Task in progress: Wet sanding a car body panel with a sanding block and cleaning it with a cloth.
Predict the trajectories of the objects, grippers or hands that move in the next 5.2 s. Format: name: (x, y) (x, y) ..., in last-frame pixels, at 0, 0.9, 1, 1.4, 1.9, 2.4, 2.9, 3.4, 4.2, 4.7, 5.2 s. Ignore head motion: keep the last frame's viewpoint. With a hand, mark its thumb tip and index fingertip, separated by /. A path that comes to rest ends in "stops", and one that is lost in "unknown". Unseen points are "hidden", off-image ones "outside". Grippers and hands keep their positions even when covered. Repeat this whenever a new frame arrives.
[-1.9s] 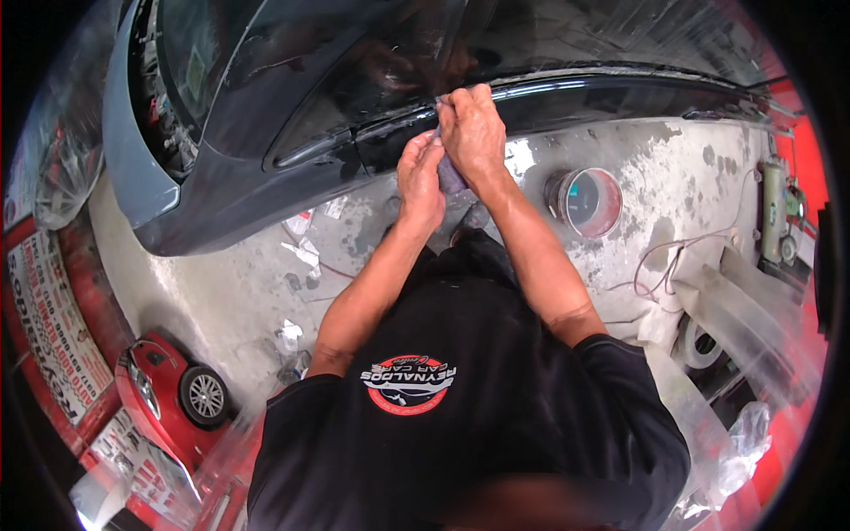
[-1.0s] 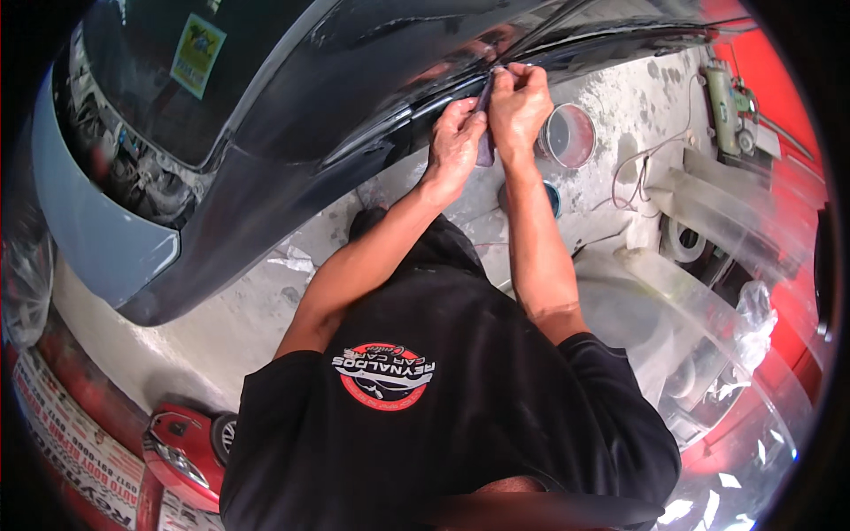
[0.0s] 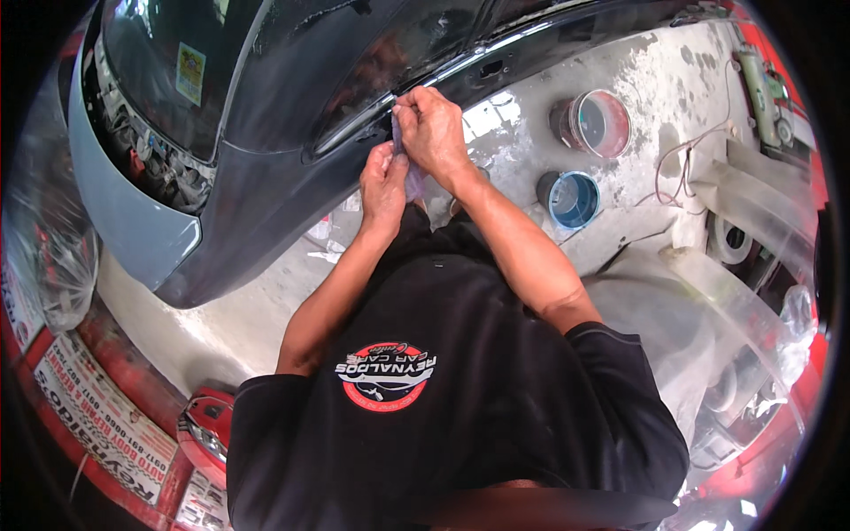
purple cloth: (405, 153) (461, 96) (475, 91) (477, 96) (489, 100) (486, 98) (479, 109) (475, 121) (467, 108) (451, 132) (517, 95)
left hand: (404, 154)/(404, 142) (453, 113)/(450, 95) (470, 110)/(466, 91) (470, 108)/(466, 89) (479, 110)/(475, 93) (472, 110)/(469, 91) (471, 126)/(472, 106) (471, 118)/(473, 101) (457, 112)/(461, 94) (441, 133)/(445, 115) (481, 123)/(485, 90)
right hand: (402, 106)/(405, 104) (480, 53)/(486, 56) (485, 48)/(491, 50) (488, 49)/(495, 56) (491, 51)/(495, 56) (502, 52)/(505, 59) (494, 64)/(498, 63) (488, 76)/(482, 50) (481, 61)/(479, 49) (485, 135)/(476, 131) (524, 92)/(523, 77)

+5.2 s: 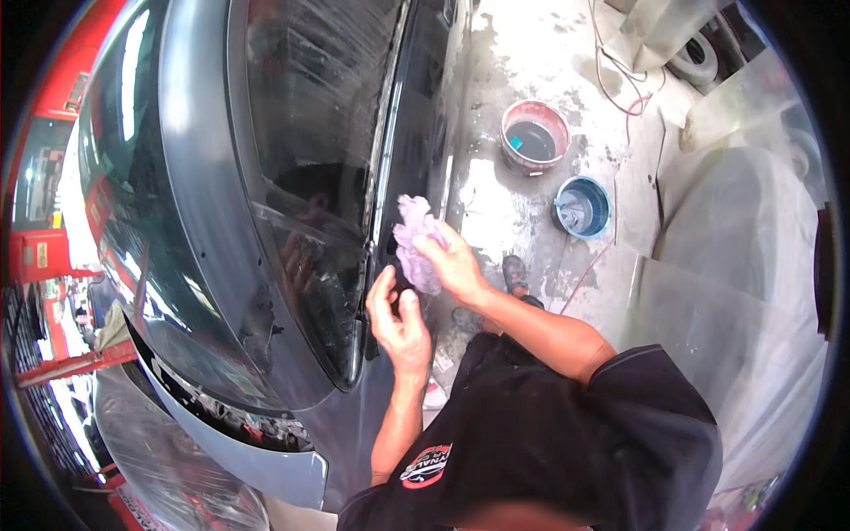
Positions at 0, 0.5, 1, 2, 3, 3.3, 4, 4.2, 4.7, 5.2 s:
purple cloth: (417, 244) (379, 218) (404, 58) (597, 83) (560, 38) (548, 53) (543, 92) (545, 92) (549, 94) outside
left hand: (408, 294)/(391, 272) (397, 280)/(383, 263) (432, 141)/(422, 135) (440, 57)/(424, 48) outside outside outside outside outside outside
right hand: (416, 241)/(410, 226) (373, 238)/(366, 210) (404, 61)/(401, 46) (594, 72)/(597, 77) (558, 31)/(561, 36) (545, 51)/(545, 52) (540, 93)/(541, 88) (547, 113)/(546, 109) (554, 91)/(549, 90) outside

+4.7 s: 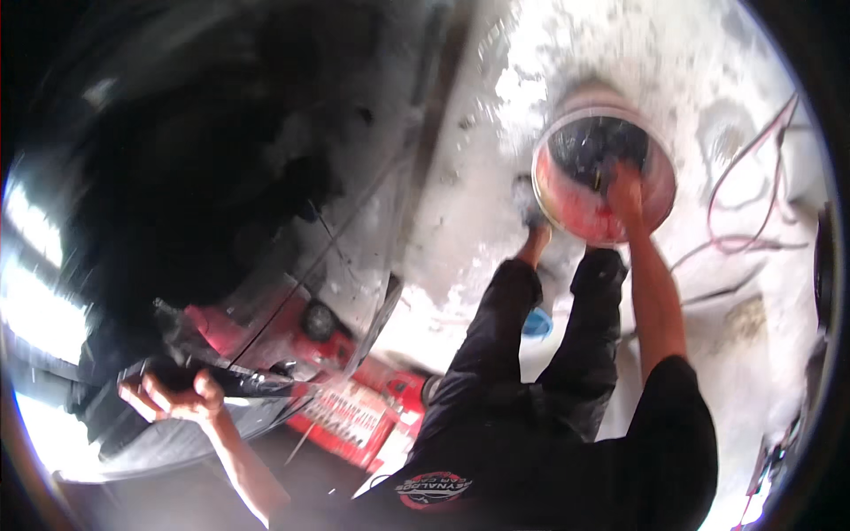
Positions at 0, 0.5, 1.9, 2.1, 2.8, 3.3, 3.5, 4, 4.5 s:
purple cloth: (607, 175) (439, 358) hidden hidden hidden hidden hidden hidden hidden
left hand: (201, 366)/(146, 356) (194, 347)/(153, 349) (102, 329)/(89, 314) (101, 318)/(91, 304) (113, 303)/(92, 306) (117, 311)/(100, 309) (116, 319)/(102, 312) stops
right hand: (620, 178)/(619, 163) (481, 385)/(457, 371) unknown

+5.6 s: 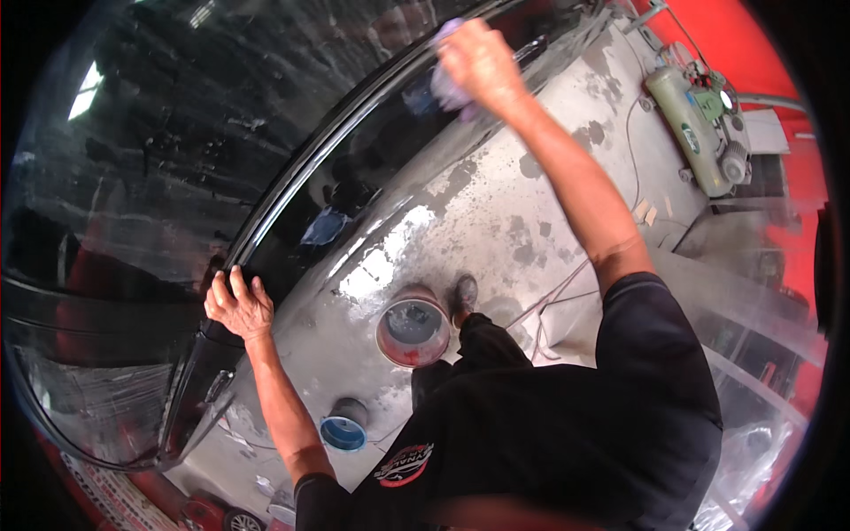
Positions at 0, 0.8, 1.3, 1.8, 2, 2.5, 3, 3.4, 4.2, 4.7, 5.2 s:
purple cloth: (449, 74) (458, 80) (428, 94) (505, 44) (488, 61) (417, 109) (493, 62) (470, 76) (383, 169) (280, 256) (332, 220)
left hand: (256, 276)/(234, 265) (255, 276)/(233, 264) (255, 273)/(234, 262) (257, 274)/(236, 263) (256, 277)/(234, 267) (260, 271)/(240, 260) (254, 275)/(233, 264) (261, 269)/(243, 259) (260, 396)/(245, 388) (349, 383)/(336, 377) (374, 420)/(364, 415)
right hand: (446, 52)/(446, 44) (462, 36)/(467, 37) (440, 59)/(443, 59) outside/(519, 6) (500, 5)/(507, 12) (423, 72)/(418, 67) (496, 9)/(502, 10) (463, 40)/(461, 35) (362, 122)/(355, 117) (242, 299)/(236, 295) (335, 169)/(310, 171)

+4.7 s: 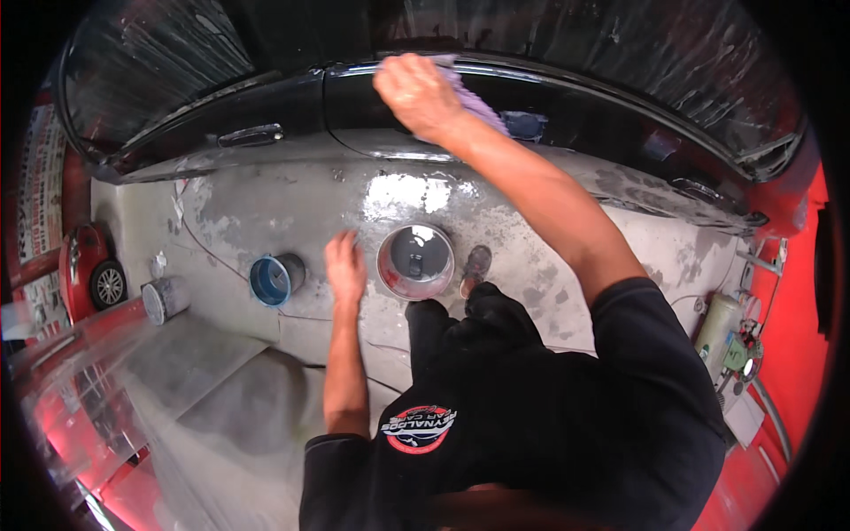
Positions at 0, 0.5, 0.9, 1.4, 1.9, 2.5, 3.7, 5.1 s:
purple cloth: (465, 101) (526, 127) (676, 135) (655, 154) (681, 168) (541, 124) (418, 246) (490, 89)
left hand: (356, 248)/(352, 232) (329, 298)/(325, 286) (324, 352)/(322, 345) (334, 282)/(332, 273) (358, 270)/(357, 260) (432, 223)/(430, 208) (419, 249)/(414, 248) (390, 246)/(389, 228)
right hand: (391, 90)/(391, 83) (567, 105)/(555, 86) (631, 120)/(628, 108) (704, 152)/(701, 139) (627, 118)/(624, 108) (467, 108)/(465, 104) (420, 247)/(421, 236) (446, 138)/(456, 105)

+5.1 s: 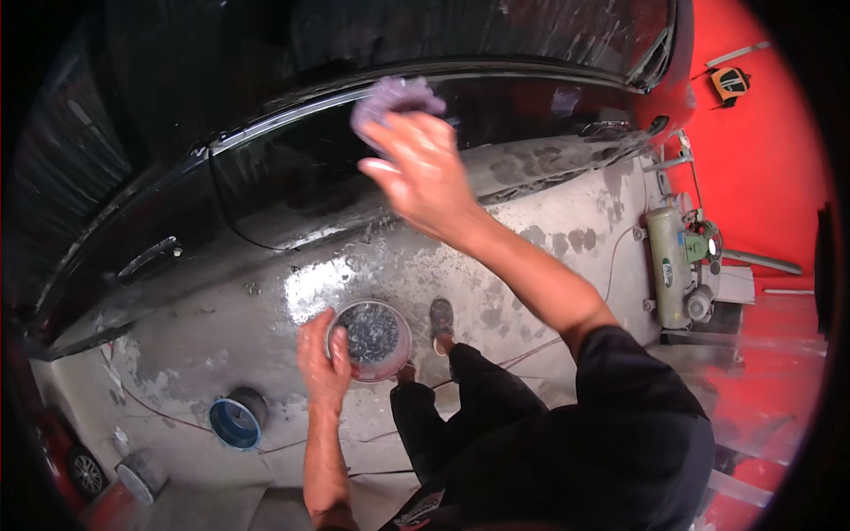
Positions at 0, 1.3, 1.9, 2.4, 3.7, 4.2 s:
purple cloth: (394, 104) (590, 96) (573, 89) (571, 87) (645, 74) (647, 70)
left hand: (346, 331)/(336, 311) (380, 101)/(372, 74) (377, 99)/(359, 72) (381, 100)/(362, 71) (369, 109)/(351, 81) (375, 106)/(357, 81)
right hand: (365, 177)/(364, 134) (586, 88)/(593, 78) (579, 81)/(583, 75) (556, 86)/(557, 79) (663, 49)/(661, 49) (660, 46)/(661, 44)

